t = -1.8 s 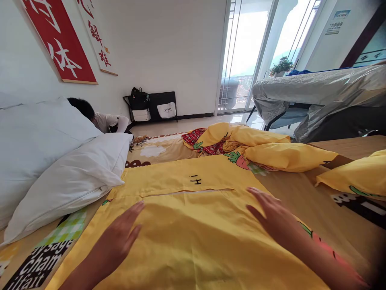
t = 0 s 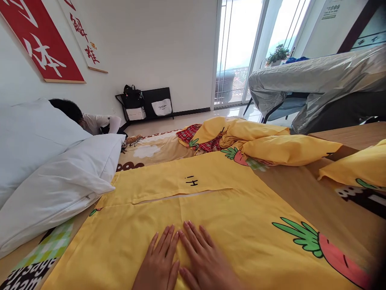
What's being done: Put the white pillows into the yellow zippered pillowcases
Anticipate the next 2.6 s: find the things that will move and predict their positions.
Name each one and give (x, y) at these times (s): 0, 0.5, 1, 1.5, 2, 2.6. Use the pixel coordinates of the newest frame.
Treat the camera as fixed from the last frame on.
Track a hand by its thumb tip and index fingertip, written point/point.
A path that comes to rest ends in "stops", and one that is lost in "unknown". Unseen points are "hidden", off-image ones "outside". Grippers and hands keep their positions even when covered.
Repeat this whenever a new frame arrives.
yellow zippered pillowcase with Hi and carrot print: (187, 217) (186, 220) (188, 222) (187, 222) (187, 225) (187, 225)
right hand: (181, 269)/(177, 233) (241, 249)/(236, 218) (258, 233)/(256, 214) (229, 256)/(226, 225) (245, 239)/(242, 211) (249, 212)/(243, 196)

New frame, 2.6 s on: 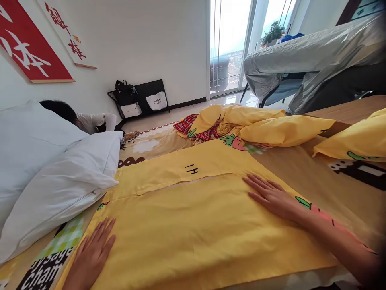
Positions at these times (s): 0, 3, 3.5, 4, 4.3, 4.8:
yellow zippered pillowcase with Hi and carrot print: (190, 209) (190, 204) (189, 201) (191, 206) (189, 205) (189, 201)
left hand: (112, 237)/(114, 220) (123, 176)/(120, 172) (122, 176)/(120, 174) (124, 177)/(122, 172) (127, 176)/(126, 172) (160, 174)/(161, 166)
right hand: (247, 193)/(241, 179) (231, 139)/(234, 140) (224, 130)/(225, 129) (223, 147)/(222, 144) (219, 150)/(220, 146) (217, 145)/(221, 142)

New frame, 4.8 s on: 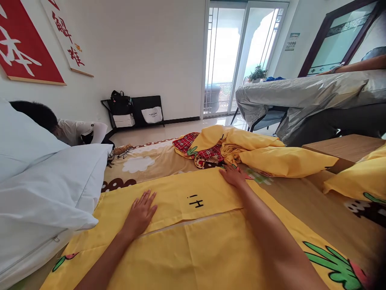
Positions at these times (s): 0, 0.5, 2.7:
yellow zippered pillowcase with Hi and carrot print: (191, 246) (191, 249) (193, 263)
right hand: (220, 170)/(223, 166) (230, 166)/(228, 161) (193, 184)/(194, 176)

